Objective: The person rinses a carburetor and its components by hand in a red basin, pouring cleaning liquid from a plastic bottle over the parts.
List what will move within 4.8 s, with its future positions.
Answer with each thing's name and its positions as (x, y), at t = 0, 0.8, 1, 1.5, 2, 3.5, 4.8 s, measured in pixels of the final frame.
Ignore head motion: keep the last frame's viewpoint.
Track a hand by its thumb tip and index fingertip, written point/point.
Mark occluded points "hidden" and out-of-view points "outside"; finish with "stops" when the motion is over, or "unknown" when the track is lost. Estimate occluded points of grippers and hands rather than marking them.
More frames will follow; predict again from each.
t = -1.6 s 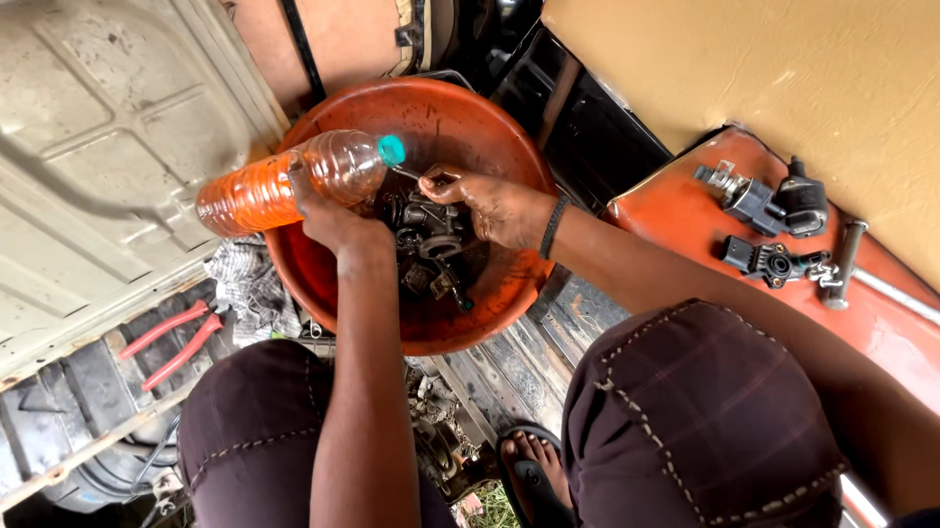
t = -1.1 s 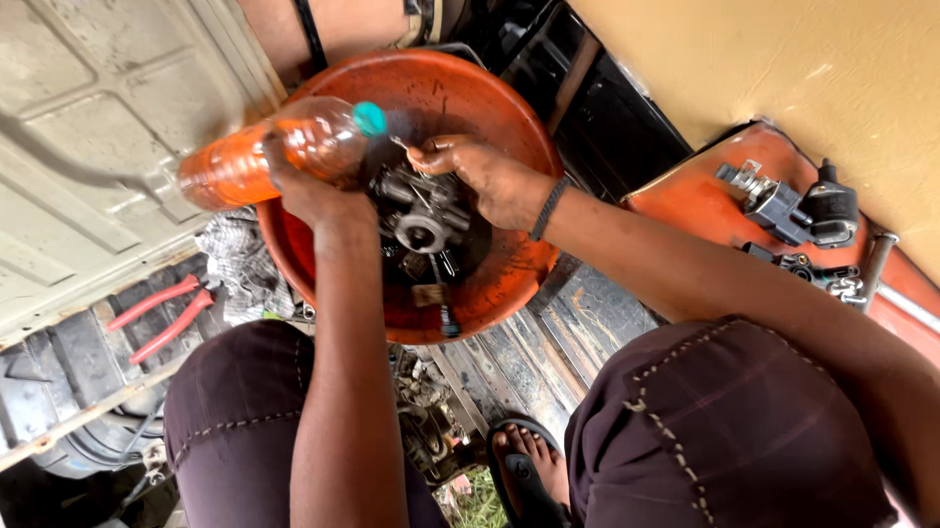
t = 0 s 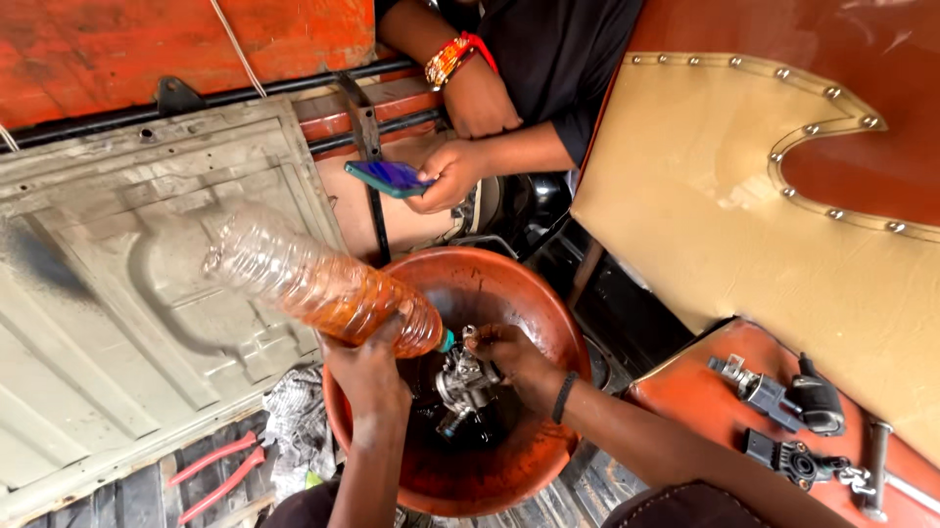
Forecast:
clear plastic bottle with teal cap and orange liquid: (323, 286) (348, 279) (349, 283) (343, 283) (353, 291) (348, 274) (352, 271)
metal carburetor body with attached hose: (467, 381) (489, 398) (486, 393) (487, 397) (493, 409) (473, 390) (487, 402)
left hand: (399, 314)/(338, 288) (429, 318)/(375, 288) (432, 321)/(377, 292) (425, 318)/(376, 292) (428, 319)/(381, 294) (439, 329)/(382, 297) (443, 332)/(377, 304)
right hand: (468, 349)/(469, 346) (477, 359)/(473, 362) (469, 356)/(475, 362) (471, 363)/(475, 371) (473, 380)/(476, 378) (482, 335)/(480, 348) (476, 349)/(474, 361)

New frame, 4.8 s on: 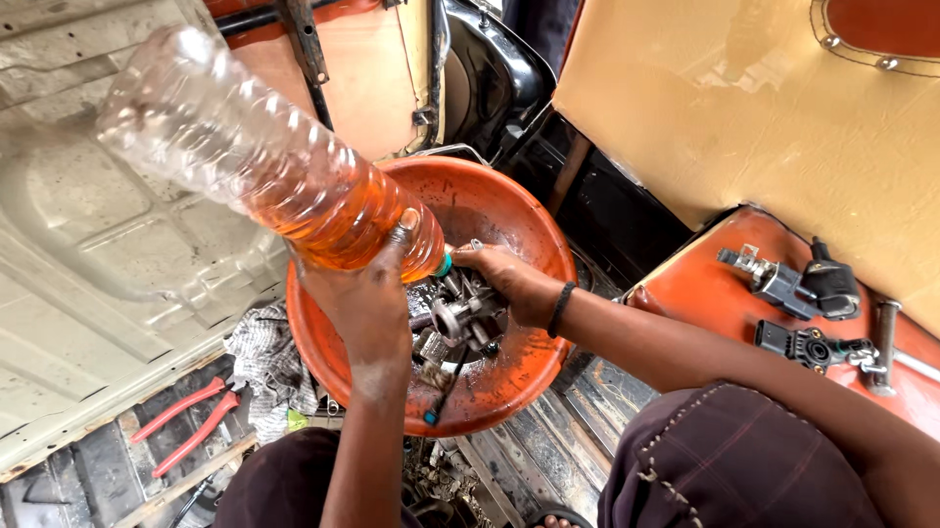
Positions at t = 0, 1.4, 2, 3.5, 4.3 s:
clear plastic bottle with teal cap and orange liquid: (276, 161) (289, 176) (278, 171) (260, 162) (229, 158)
metal carburetor body with attached hose: (463, 309) (458, 324) (454, 319) (442, 307) (443, 287)
left hand: (406, 233)/(317, 203) (411, 232)/(340, 200) (406, 230)/(342, 199) (391, 238)/(296, 202) (379, 235)/(311, 201)
right hand: (447, 253)/(445, 267) (455, 262)/(453, 278) (448, 258)/(446, 271) (444, 280)/(438, 253) (456, 305)/(422, 267)

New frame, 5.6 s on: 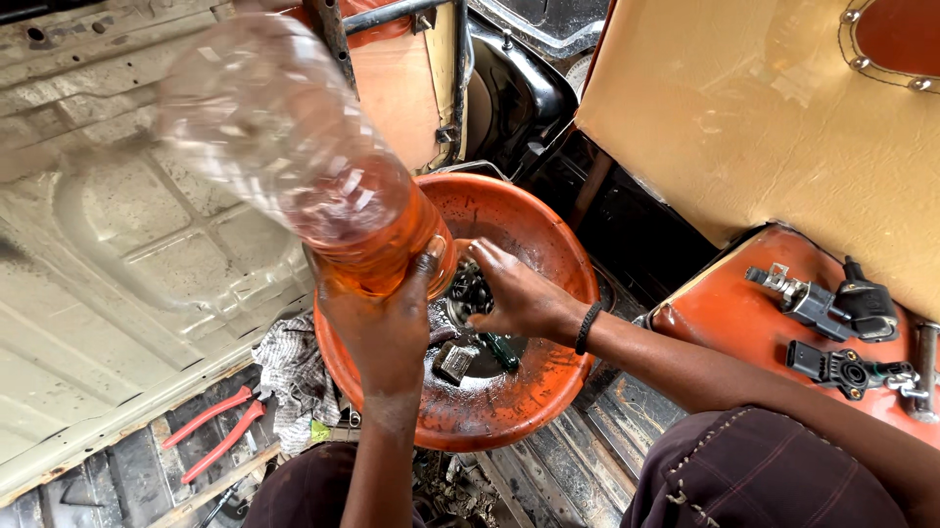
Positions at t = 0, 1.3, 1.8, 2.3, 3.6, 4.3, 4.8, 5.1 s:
clear plastic bottle with teal cap and orange liquid: (311, 167) (218, 179) (207, 178) (257, 161) (268, 207) (275, 202) (253, 180) (296, 155)
metal carburetor body with attached hose: (467, 298) (456, 293) (455, 282) (472, 297) (500, 262) (500, 239) (488, 250) (490, 257)
left hand: (428, 254)/(340, 211) (376, 247)/(319, 217) (378, 247)/(324, 219) (399, 252)/(313, 213) (400, 222)/(302, 211) (393, 226)/(309, 208) (406, 215)/(310, 190) (433, 226)/(358, 194)
right hand: (467, 325)/(449, 243) (481, 299)/(455, 249) (480, 281)/(464, 232) (473, 276)/(464, 241) (522, 248)/(520, 251) (514, 249)/(485, 246) (509, 249)/(486, 255) (515, 234)/(499, 252)

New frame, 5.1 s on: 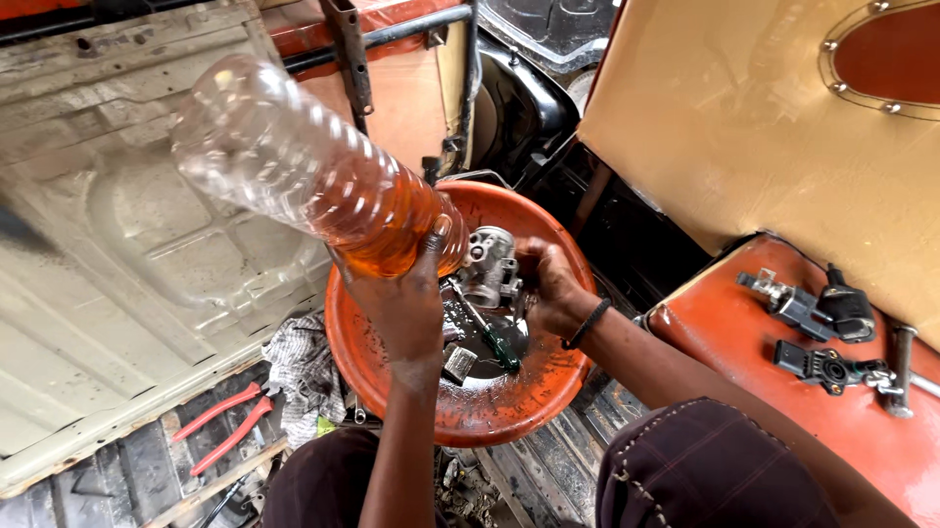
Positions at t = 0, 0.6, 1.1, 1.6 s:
clear plastic bottle with teal cap and orange liquid: (320, 173) (338, 157) (312, 156) (350, 169)
metal carburetor body with attached hose: (491, 265) (498, 277) (491, 291) (501, 278)
left hand: (439, 236)/(374, 208) (451, 231)/(371, 193) (433, 233)/(342, 194) (446, 242)/(371, 207)
right hand: (514, 244)/(499, 261) (521, 237)/(493, 264) (504, 242)/(498, 261) (527, 241)/(526, 256)

